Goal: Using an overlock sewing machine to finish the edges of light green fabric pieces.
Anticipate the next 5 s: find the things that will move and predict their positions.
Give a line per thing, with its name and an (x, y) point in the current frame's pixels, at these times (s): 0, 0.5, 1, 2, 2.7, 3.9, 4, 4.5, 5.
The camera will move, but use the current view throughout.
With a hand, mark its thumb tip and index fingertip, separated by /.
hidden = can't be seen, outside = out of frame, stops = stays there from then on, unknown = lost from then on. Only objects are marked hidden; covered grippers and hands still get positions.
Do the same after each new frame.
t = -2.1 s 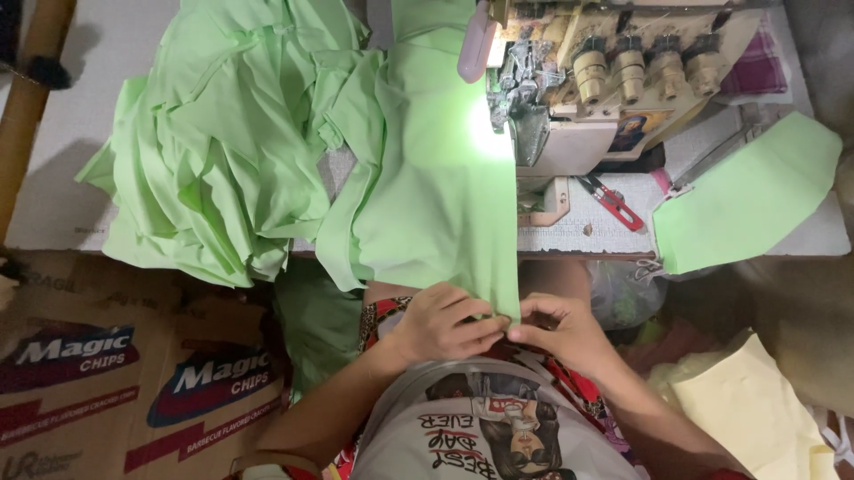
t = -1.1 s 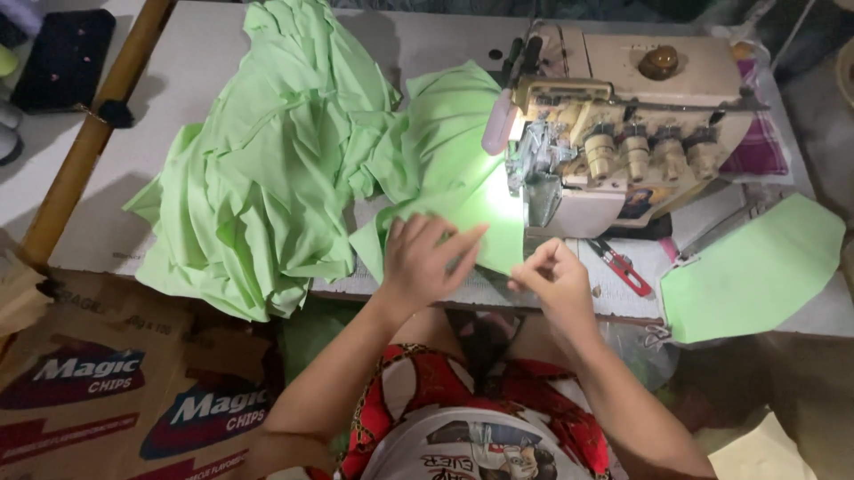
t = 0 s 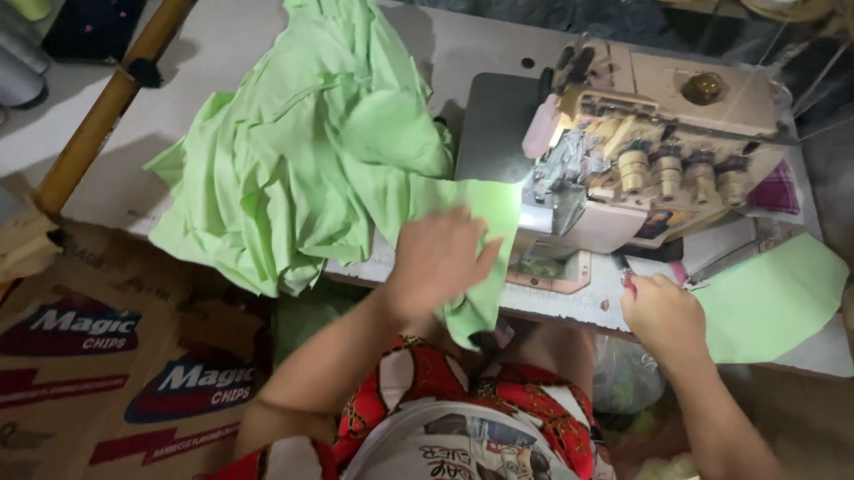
red thread snips: (628, 281) (596, 247) (525, 188) (632, 281) stops
light green garment: (447, 213) (463, 246) (461, 263) (230, 338) (275, 355) hidden hidden hidden hidden
light green garment: hidden hidden hidden hidden (298, 170) (399, 224) (426, 246) (443, 260) (450, 273)
left hand: (504, 235)/(474, 225) (480, 207)/(469, 205) (469, 223)/(467, 216) (195, 335)/(189, 318) (249, 131)/(235, 114) unknown
right hand: (636, 289)/(638, 297) (585, 248)/(586, 248) (530, 205)/(545, 196) (616, 273)/(633, 255) (288, 166)/(292, 143) (516, 383)/(494, 334) (491, 309)/(492, 269) (493, 300)/(488, 263) (511, 322)/(531, 274)

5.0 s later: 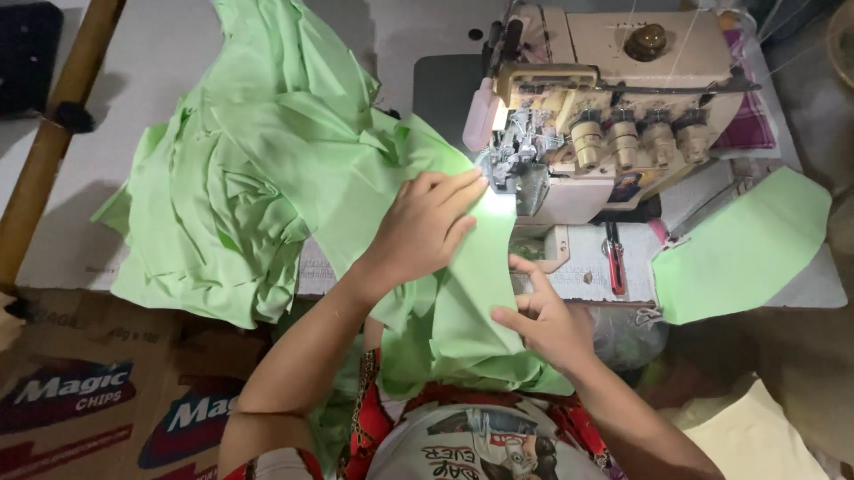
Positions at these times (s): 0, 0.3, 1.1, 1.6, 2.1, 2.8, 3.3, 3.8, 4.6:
light green garment: (434, 267) (437, 267) (422, 252) (397, 234) (397, 234) (397, 234) (397, 234) (397, 234) (395, 269)
small light green fabric panel: (742, 248) (742, 248) (742, 248) (749, 244) (762, 241) (764, 242) outside (510, 325) (451, 251)
left hand: (471, 216)/(485, 184) (474, 183)/(487, 152) (341, 184)/(326, 173) (657, 323)/(684, 288) (668, 308)/(671, 288) (667, 309)/(679, 286) (673, 328)/(676, 311) (484, 256)/(491, 249) (478, 188)/(461, 190)
right hand: (496, 314)/(509, 260) (493, 273)/(488, 261) (696, 305)/(693, 309) (770, 242)/(807, 222) (731, 274)/(730, 245) (699, 296)/(706, 290) outside (519, 366)/(499, 328) (469, 296)/(490, 310)

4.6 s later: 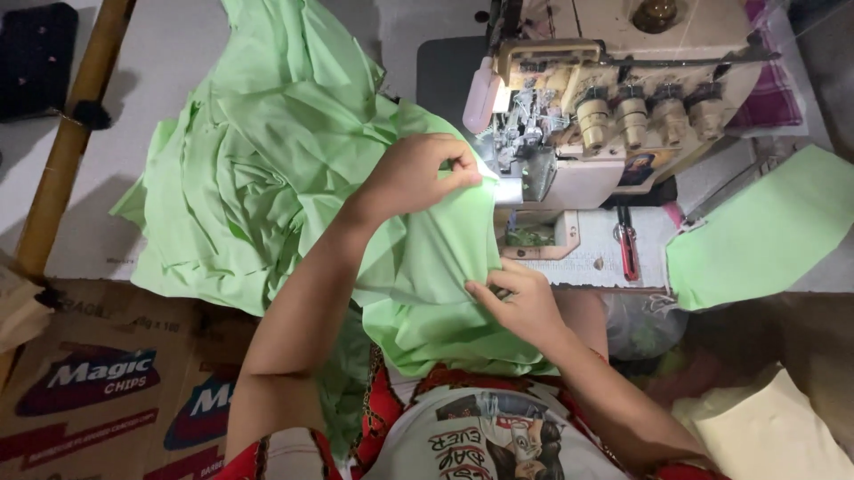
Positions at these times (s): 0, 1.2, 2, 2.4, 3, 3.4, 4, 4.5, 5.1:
light green garment: (400, 260) (378, 241) (414, 255) (419, 235) (425, 217) (412, 212) (416, 203) (424, 201) (411, 216)
small light green fabric panel: (451, 240) (488, 239) (466, 212) (464, 218) (466, 201) (470, 209) (470, 193) (470, 184) (462, 174)
left hand: (477, 176)/(460, 179) (491, 206)/(501, 174) (404, 228)/(379, 195) (246, 198)/(244, 197) (423, 250)/(437, 245) (469, 281)/(481, 278) (491, 257)/(474, 278) (482, 255)/(489, 250) (331, 162)/(329, 134)
right hand: (471, 286)/(493, 300) (501, 283)/(522, 301) (494, 248)/(500, 259) (501, 278)/(497, 274) (486, 292)/(489, 299) (482, 296)/(479, 304) (498, 258)/(489, 255) (510, 225)/(506, 235) (479, 277)/(478, 278)

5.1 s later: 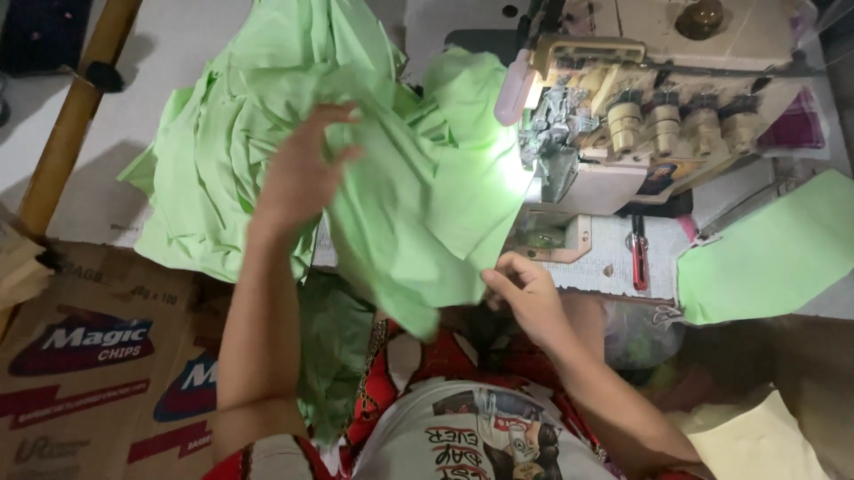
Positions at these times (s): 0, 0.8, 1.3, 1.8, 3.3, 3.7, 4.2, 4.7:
red thread snips: (638, 253) (638, 253) (638, 253) (638, 253) (633, 242) (626, 249) (509, 152) hidden
light green garment: (420, 207) (430, 199) (435, 195) (434, 188) (465, 245) (464, 243) (467, 250) (429, 213)
small light green fabric panel: (480, 167) (485, 187) (493, 183) (494, 178) hidden hidden hidden hidden
left hand: (350, 142)/(350, 114) (481, 289)/(482, 300) (514, 267)/(505, 272) (519, 271)/(507, 275) (506, 179)/(491, 158) (486, 158)/(478, 127) (479, 178)/(471, 177) (569, 261)/(591, 267)
right hand: (487, 273)/(487, 275) (508, 290)/(501, 297) (509, 269)/(510, 270) (513, 276)/(510, 263) (608, 239)/(630, 234) (654, 259)/(638, 269) (514, 171)/(532, 163) (602, 248)/(613, 220)

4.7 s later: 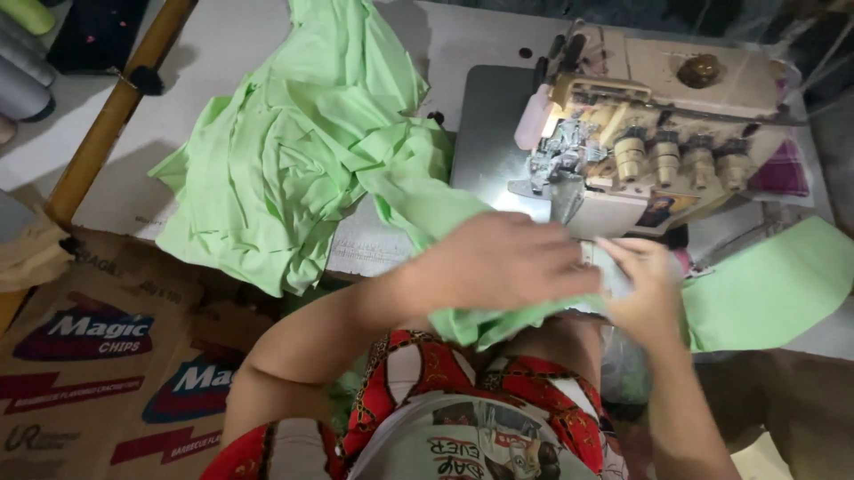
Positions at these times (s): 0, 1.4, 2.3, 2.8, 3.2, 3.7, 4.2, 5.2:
light green garment: (447, 227) (565, 388) (449, 254) (434, 216) (434, 216) (434, 216) (434, 216) (431, 254)
small light green fabric panel: (771, 287) (771, 287) (771, 287) (771, 287) (789, 265) (777, 278) (650, 317) (497, 245)
left hand: (578, 275)/(599, 280) (324, 247)/(329, 222) (507, 190)/(519, 159) (529, 264)/(555, 265) (673, 325)/(698, 322) (668, 331)/(691, 323) (655, 294)/(648, 279) (518, 193)/(502, 189)
right hand: (603, 274)/(615, 248) (595, 222)/(596, 218) (531, 271)/(529, 276) (713, 330)/(714, 329) (726, 330)/(722, 338) outside (659, 326)/(645, 279) (490, 300)/(494, 303)

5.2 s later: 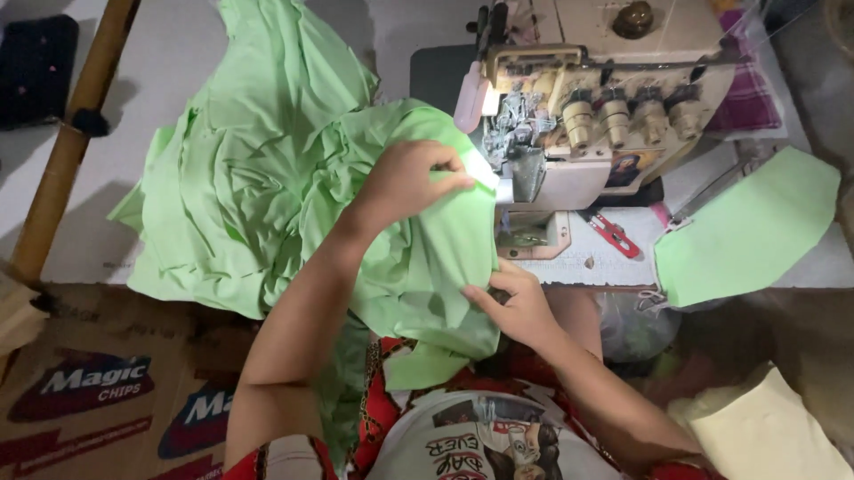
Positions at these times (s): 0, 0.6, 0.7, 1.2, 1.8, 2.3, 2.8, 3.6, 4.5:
light green garment: (407, 253) (394, 236) (388, 235) (398, 226) (408, 242) (410, 227) (403, 219) (418, 228) (397, 206)
small light green fabric panel: (456, 240) (470, 241) (474, 239) (476, 252) (459, 223) (449, 196) (448, 182) (458, 172) (462, 188)
left hand: (474, 181)/(459, 179) (465, 192)/(483, 178) (469, 204)/(489, 173) (511, 202)/(518, 159) (460, 164)/(468, 144) (371, 261)/(355, 245) (426, 234)/(413, 195) (418, 177)/(418, 179) (473, 262)/(482, 248)
right hand: (469, 292)/(474, 294) (466, 288)/(480, 297) (467, 289)/(481, 299) (499, 272)/(501, 275) (489, 262)/(507, 277) (490, 227)/(494, 243) (467, 287)/(464, 279) (472, 288)/(464, 283) (471, 289)/(461, 286)

